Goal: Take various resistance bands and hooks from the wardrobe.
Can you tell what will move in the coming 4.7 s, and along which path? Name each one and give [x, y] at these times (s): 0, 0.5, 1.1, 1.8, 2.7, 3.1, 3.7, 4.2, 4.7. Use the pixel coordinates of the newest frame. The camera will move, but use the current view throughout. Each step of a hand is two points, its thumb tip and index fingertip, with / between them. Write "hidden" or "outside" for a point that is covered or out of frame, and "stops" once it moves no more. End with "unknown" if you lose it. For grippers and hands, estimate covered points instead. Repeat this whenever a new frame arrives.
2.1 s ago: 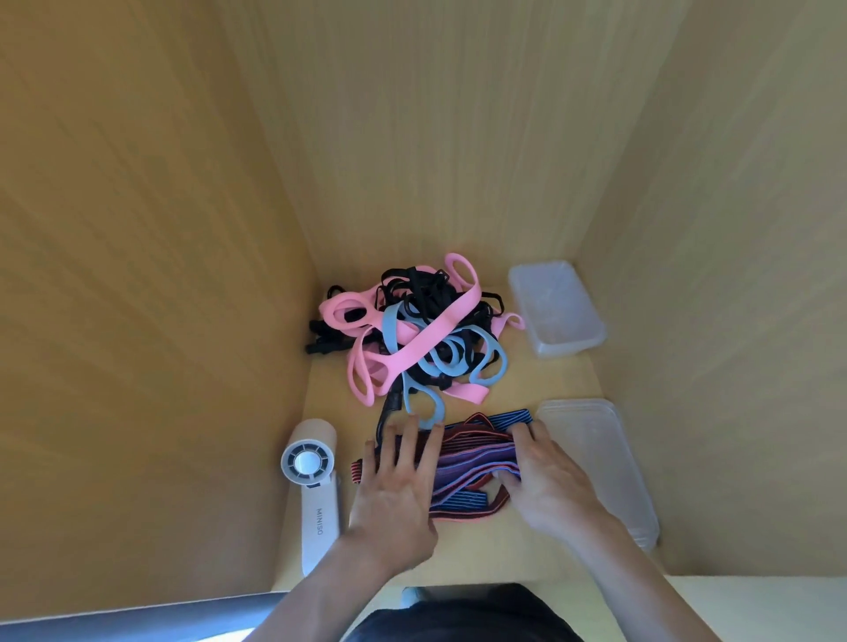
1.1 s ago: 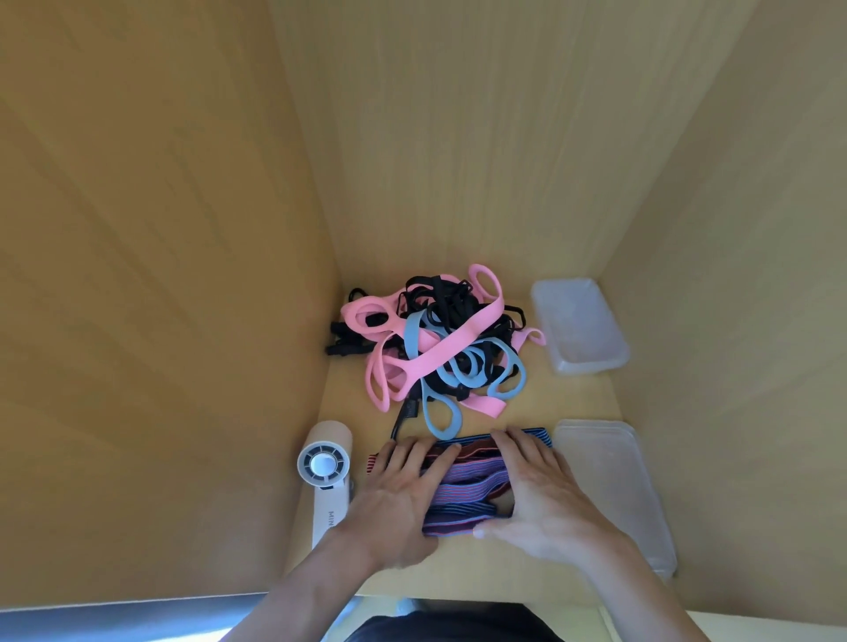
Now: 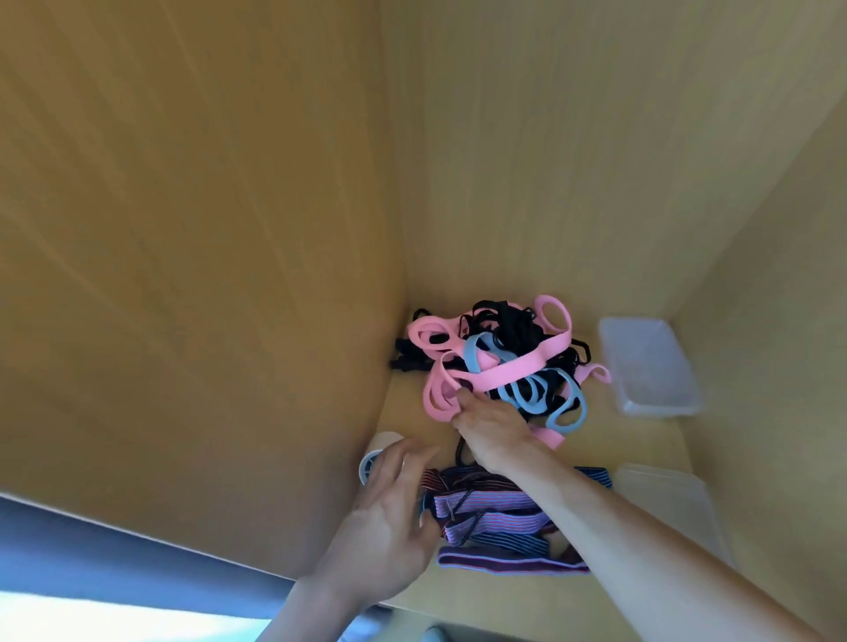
pink and blue rubber resistance bands: [496, 368] [496, 368] [511, 361] [509, 334] [481, 247] [461, 277] [494, 268] [504, 232] [469, 228]
bundle of black cords with hooks: [510, 336] [495, 333] [521, 331] [535, 343] [521, 351] stops
left hand: [431, 510]/[444, 445] [434, 471]/[448, 424] [478, 408]/[495, 346] [461, 312]/[478, 303] [454, 201]/[478, 184] [431, 235]/[441, 219] [459, 252]/[455, 228] [522, 222]/[494, 181] [480, 192]/[476, 157]
right hand: [481, 436]/[463, 421] [504, 341]/[501, 349] [487, 422]/[476, 411] [470, 415]/[466, 402] [528, 388]/[520, 384] [527, 363]/[534, 367] [553, 242]/[566, 231] [536, 169]/[544, 168] [540, 249]/[534, 239]

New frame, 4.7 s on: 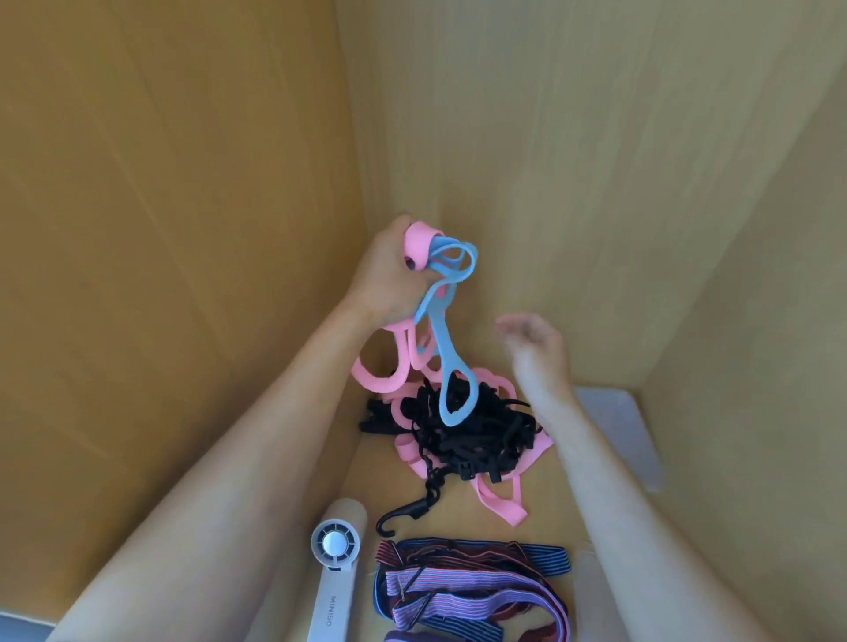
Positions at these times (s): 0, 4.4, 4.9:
pink and blue rubber resistance bands: [426, 311] [462, 411] [423, 397]
left hand: [439, 278]/[433, 250] [473, 421]/[478, 380] [406, 361]/[423, 320]

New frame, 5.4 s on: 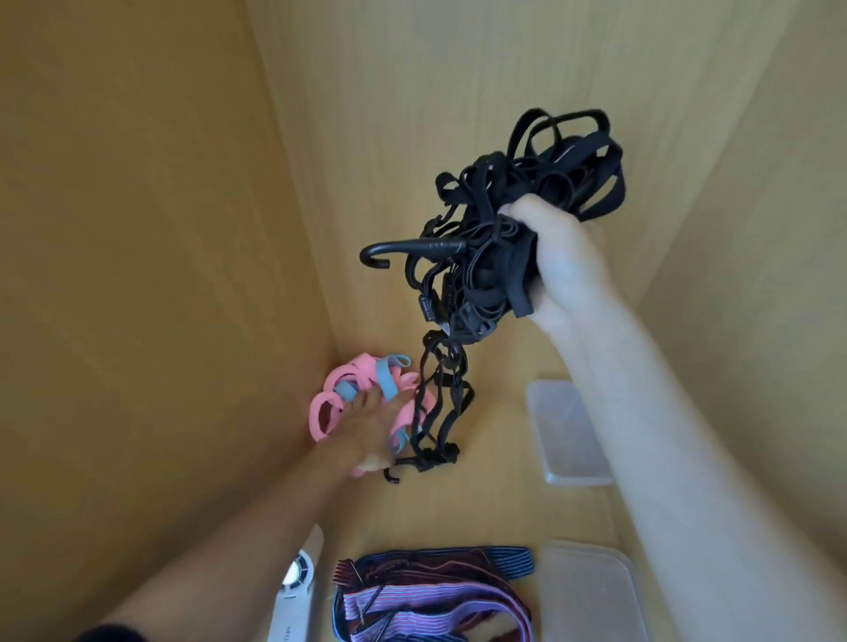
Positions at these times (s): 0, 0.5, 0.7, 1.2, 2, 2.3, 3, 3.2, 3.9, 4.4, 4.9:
purple striped resistance band: [430, 609] [430, 609] [430, 609] [430, 609] [430, 609] [430, 609] [430, 609] [430, 609] [436, 602] [423, 526] [425, 519]
dark red and blue striped bands: [426, 569] [426, 569] [426, 569] [426, 569] [426, 569] [426, 569] [426, 569] [426, 569] [437, 557] [424, 493] [429, 491]
pink and blue rubber resistance bands: [371, 394] [386, 413] [386, 410] [383, 401] [384, 402] [377, 404] [379, 419] stops
bundle of black cords with hooks: [496, 245] [446, 359] [450, 397] [447, 430] [451, 421] [450, 423] [468, 432] stops
left hand: [396, 458]/[406, 388] [392, 453]/[396, 400] [383, 460]/[389, 407] [395, 450]/[404, 400] [383, 452]/[389, 387] [423, 473]/[413, 403] [413, 485]/[410, 424] [417, 540]/[424, 487] [434, 637]/[431, 543] [417, 554]/[416, 480] [420, 568]/[410, 477]
right hand: [496, 212]/[499, 210] [444, 325]/[448, 315] [448, 365]/[452, 345] [443, 449]/[478, 389] [410, 444]/[466, 394] [422, 442]/[477, 383] [477, 533]/[478, 510] [437, 620]/[449, 535] [438, 638]/[448, 532] [422, 558]/[436, 476] [434, 559]/[449, 482]

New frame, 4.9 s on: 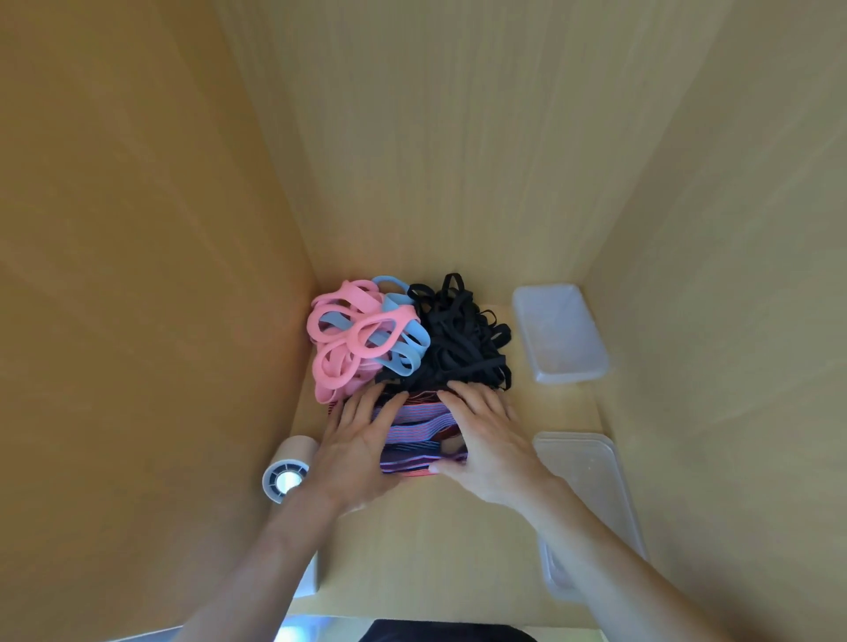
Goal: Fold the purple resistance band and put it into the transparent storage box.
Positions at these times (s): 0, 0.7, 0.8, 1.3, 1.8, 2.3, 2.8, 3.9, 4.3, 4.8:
transparent storage box: [560, 332] [557, 326] [557, 328] [554, 333] [574, 327] [452, 412] [430, 481] [401, 463] [407, 535] [431, 521]
transparent storage box: hidden hidden hidden hidden [552, 342] [552, 342] [552, 342] [451, 505] [399, 547] [421, 534]
left hand: [417, 470]/[400, 389] [422, 477]/[422, 412] [415, 484]/[418, 422] [398, 486]/[413, 430] [389, 484]/[408, 431] [348, 400]/[379, 400] [358, 461]/[376, 452] [320, 450]/[333, 427] [336, 480]/[355, 477] [355, 490]/[388, 475]
right hand: [429, 461]/[440, 390] [555, 371]/[544, 367] [556, 371]/[545, 371] [557, 379]/[552, 381] [584, 363]/[576, 358] [522, 487]/[511, 492] [556, 413]/[551, 367] [483, 586]/[506, 578] [456, 607]/[458, 575] [491, 595]/[507, 507]

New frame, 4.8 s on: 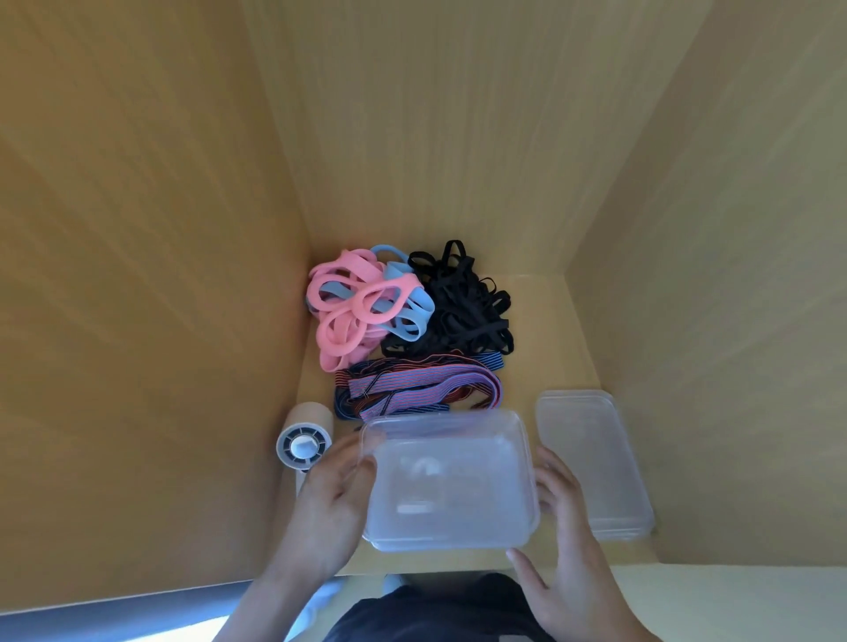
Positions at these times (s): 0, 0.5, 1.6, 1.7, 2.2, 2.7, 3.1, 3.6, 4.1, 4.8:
purple striped resistance band: [421, 390] [421, 390] [412, 396] [410, 383] [451, 237] [478, 278] [471, 309] [494, 296] [535, 273] [550, 245]
left hand: [371, 451]/[406, 433] [387, 472]/[396, 418] [353, 496]/[354, 459] [350, 498]/[360, 463] [478, 368]/[461, 321] [481, 272]/[496, 293] [475, 242]/[516, 254] [472, 230]/[520, 219] [479, 263]/[515, 179] [578, 203]/[600, 186]
right hand: [511, 550]/[527, 461] [484, 546]/[502, 452] [444, 401]/[449, 409] [446, 381]/[444, 387] [476, 210]/[470, 216] [551, 191]/[516, 196] [502, 333]/[487, 324] [529, 299]/[504, 310] [589, 203]/[580, 217] [641, 201]/[659, 162]

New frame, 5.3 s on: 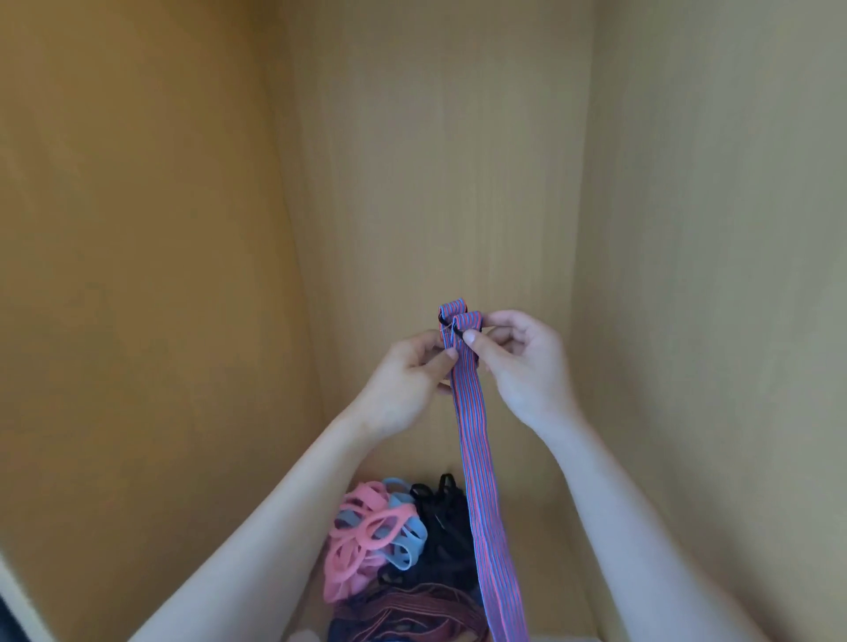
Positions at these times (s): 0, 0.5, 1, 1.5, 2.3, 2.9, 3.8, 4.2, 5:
purple striped resistance band: [471, 417] [448, 379] [435, 402] [428, 393] [435, 406] [436, 430] [440, 437] [424, 439] [420, 441]
left hand: [449, 354]/[466, 354] [451, 320]/[467, 324] [447, 341]/[465, 358] [443, 344]/[456, 368] [443, 359]/[459, 379] [436, 359]/[458, 357] [394, 328]/[440, 363] [383, 326]/[452, 370] [409, 325]/[471, 361]
right hand: [466, 335]/[473, 327] [458, 296]/[450, 288] [437, 307]/[432, 303] [457, 313]/[457, 288] [465, 325]/[464, 304] [449, 403]/[456, 375] [449, 404]/[438, 404] [443, 380]/[442, 354] [438, 405]/[445, 385]

